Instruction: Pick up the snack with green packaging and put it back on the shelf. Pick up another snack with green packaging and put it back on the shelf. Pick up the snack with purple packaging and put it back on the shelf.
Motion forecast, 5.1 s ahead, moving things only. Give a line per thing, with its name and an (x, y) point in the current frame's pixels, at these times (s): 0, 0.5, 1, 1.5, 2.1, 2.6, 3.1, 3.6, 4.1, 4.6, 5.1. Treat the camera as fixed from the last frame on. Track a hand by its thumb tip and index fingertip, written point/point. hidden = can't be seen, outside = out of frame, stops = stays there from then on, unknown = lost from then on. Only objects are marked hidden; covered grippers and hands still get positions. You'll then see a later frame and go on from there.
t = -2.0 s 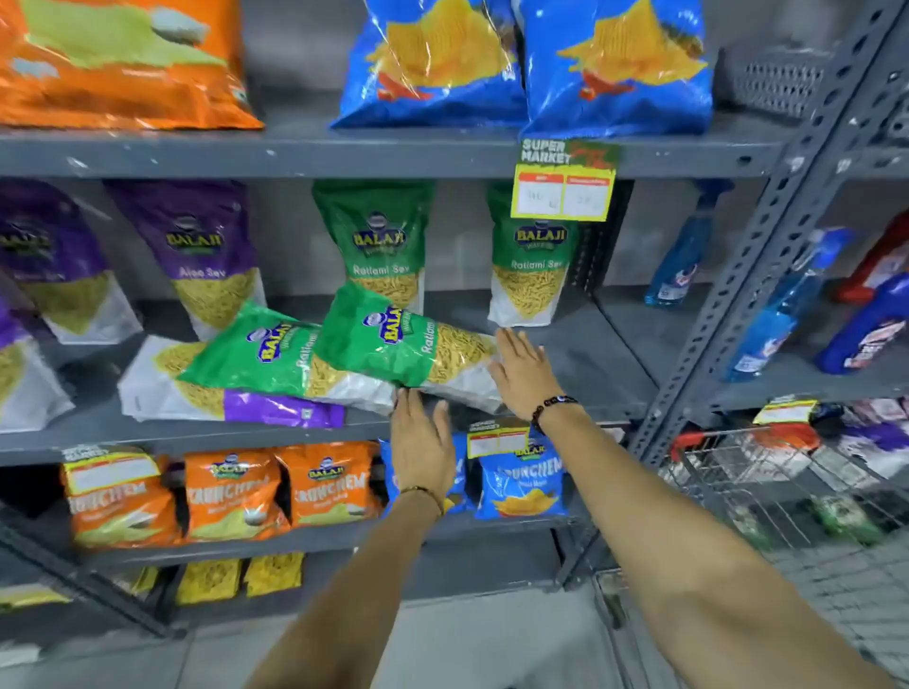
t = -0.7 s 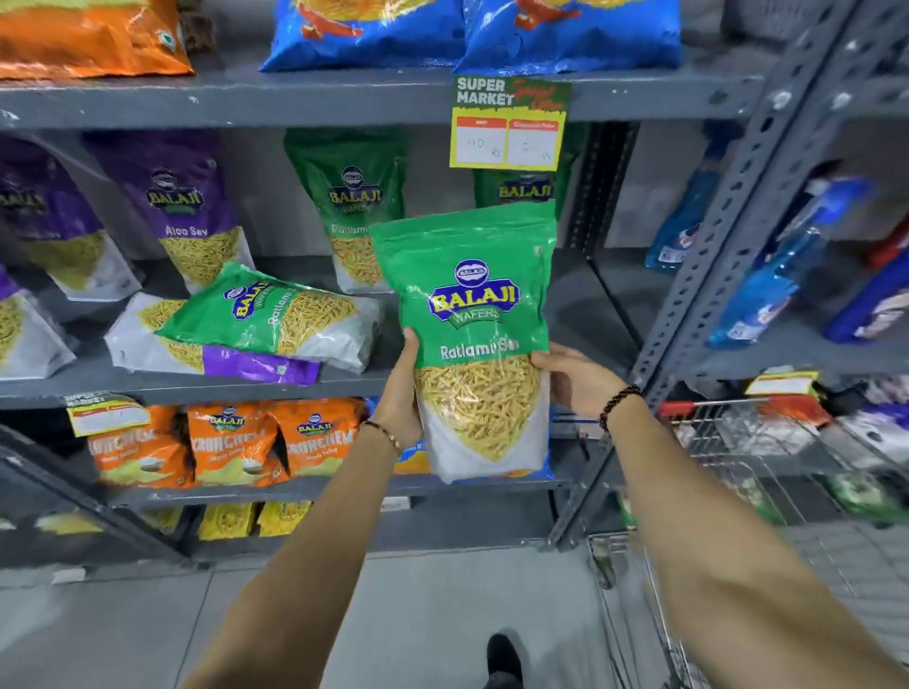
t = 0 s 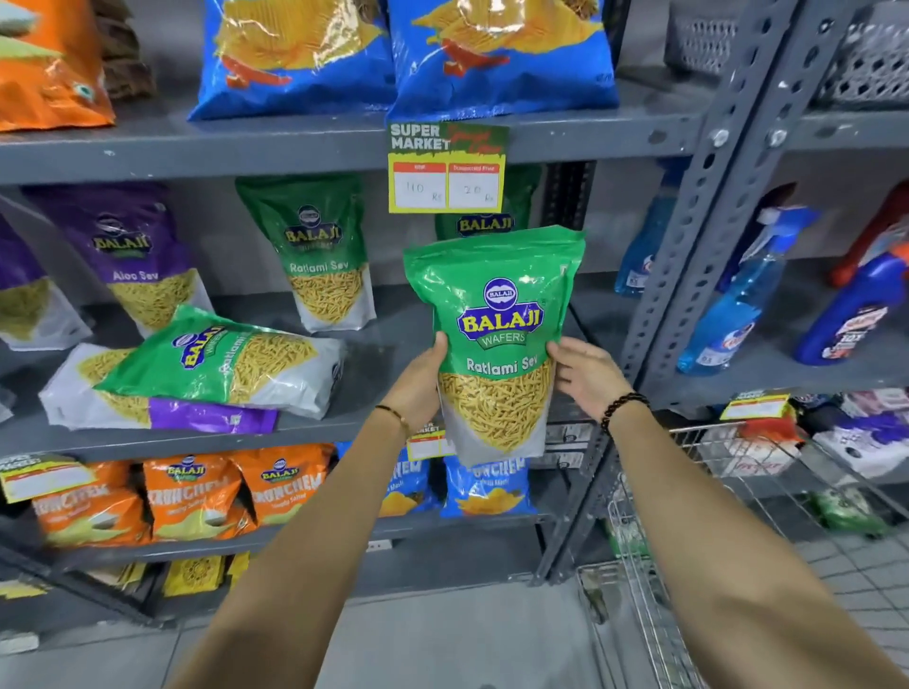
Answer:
green Balaji Ratlami Sev pouch: (496, 345) (513, 300) (519, 305) stops
green Balaji Ratlami Sev pouch: (227, 364) (227, 364) (227, 364) (232, 362) (259, 356) (257, 334) (322, 299) (341, 302) stops
purple Balaji Aloo Sev pouch: (142, 403) (142, 403) (142, 403) (142, 403) (142, 403) (142, 403) (142, 403) (166, 383) (139, 392) (30, 396) outside
left hand: (448, 330)/(476, 340) (466, 299)/(469, 294) (380, 380)/(387, 394) (236, 378)/(263, 396) (218, 372)/(265, 389) (202, 348)/(240, 364) (274, 311)/(301, 321) (222, 334)/(225, 327) (130, 358)/(131, 355) (68, 390)/(52, 407) outside
right hand: (543, 349)/(538, 344) (558, 305)/(552, 296) (501, 387)/(499, 388) (310, 337)/(328, 329) (290, 334)/(313, 341) (304, 375)/(308, 360) (370, 329)/(362, 326) (380, 343)/(382, 329) (253, 422)/(279, 428) (126, 413)/(105, 421) outside

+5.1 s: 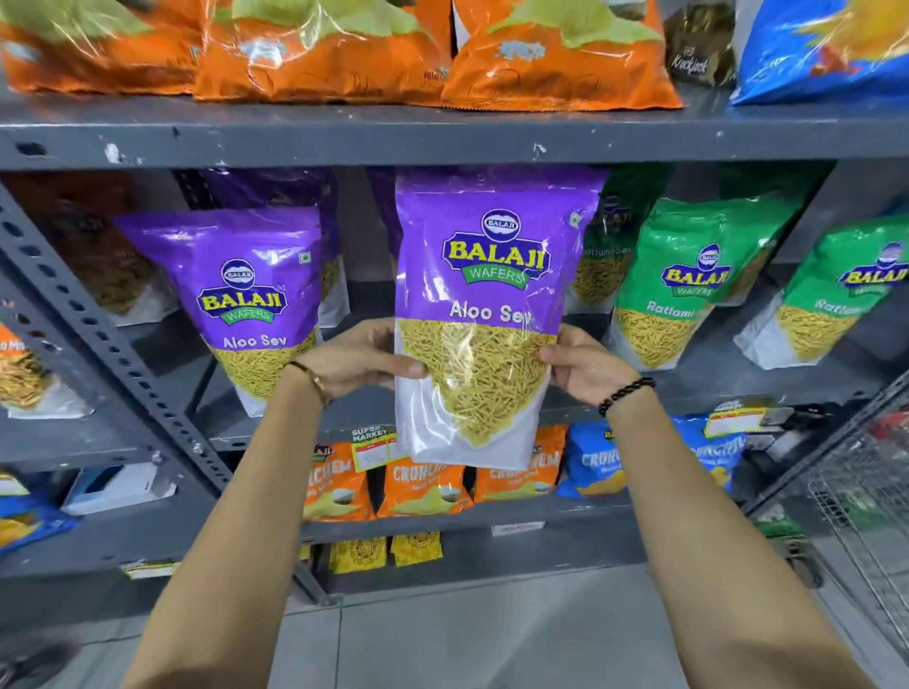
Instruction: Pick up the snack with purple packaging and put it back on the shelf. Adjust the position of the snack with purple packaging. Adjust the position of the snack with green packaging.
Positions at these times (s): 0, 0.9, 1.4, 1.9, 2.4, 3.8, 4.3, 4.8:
purple Balaji Aloo Sev pouch: (486, 315) (450, 300) stops
purple Balaji Aloo Sev pouch: (244, 305) (244, 305) (244, 305) (244, 305) (260, 308) (271, 317) stops
left hand: (420, 379)/(441, 345) (426, 394)/(410, 378) (419, 388)/(400, 361) (296, 429)/(270, 424) (265, 415)/(249, 397) (355, 423)/(338, 410) (594, 403)/(569, 380) (633, 371)/(610, 359)
right hand: (544, 358)/(516, 332) (471, 389)/(474, 360) (466, 382)/(484, 350) (365, 424)/(382, 398) (306, 412)/(331, 377) (402, 420)/(413, 386) (661, 394)/(678, 382) (662, 366)/(671, 349)

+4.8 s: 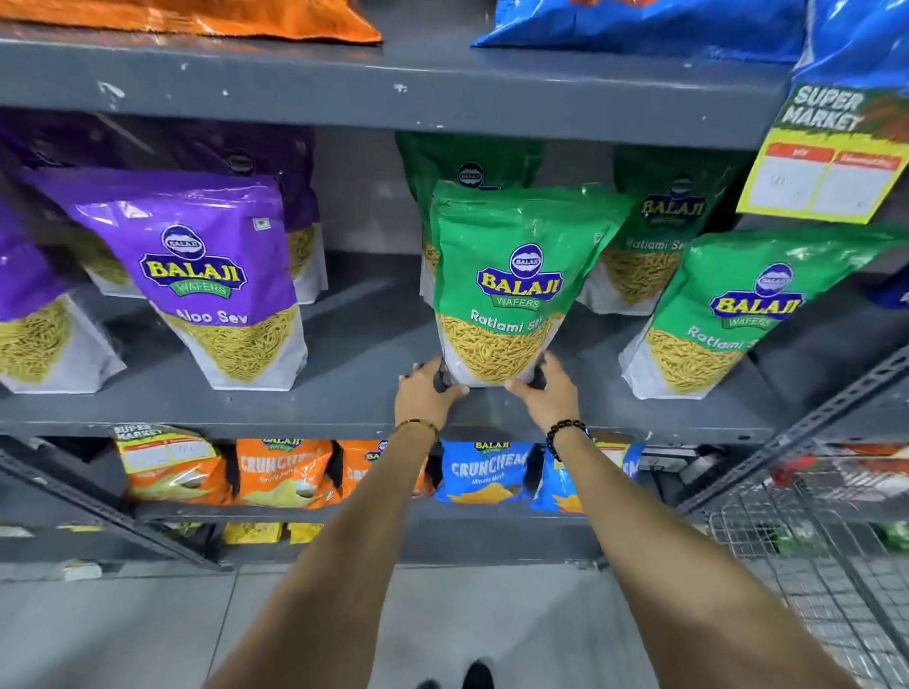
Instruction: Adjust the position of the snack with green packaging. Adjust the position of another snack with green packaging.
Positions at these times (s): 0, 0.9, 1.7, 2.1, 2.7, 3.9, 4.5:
green Balaji Ratlami Sev pouch: (739, 313) (739, 313) (739, 313) (739, 313) (739, 313) (708, 305) (706, 303)
green Balaji Ratlami Sev pouch: (511, 287) (483, 292) stops
left hand: (464, 388)/(449, 370) (440, 391)/(424, 369) (439, 391)/(421, 367) (456, 422)/(438, 401) (650, 417)/(609, 376) (649, 384)/(615, 364) (648, 383)/(617, 363)
right hand: (503, 385)/(528, 363) (491, 392)/(510, 368) (494, 395)/(514, 365) (538, 420)/(572, 381) (699, 396)/(738, 373) (675, 390)/(695, 356) (673, 390)/(691, 357)

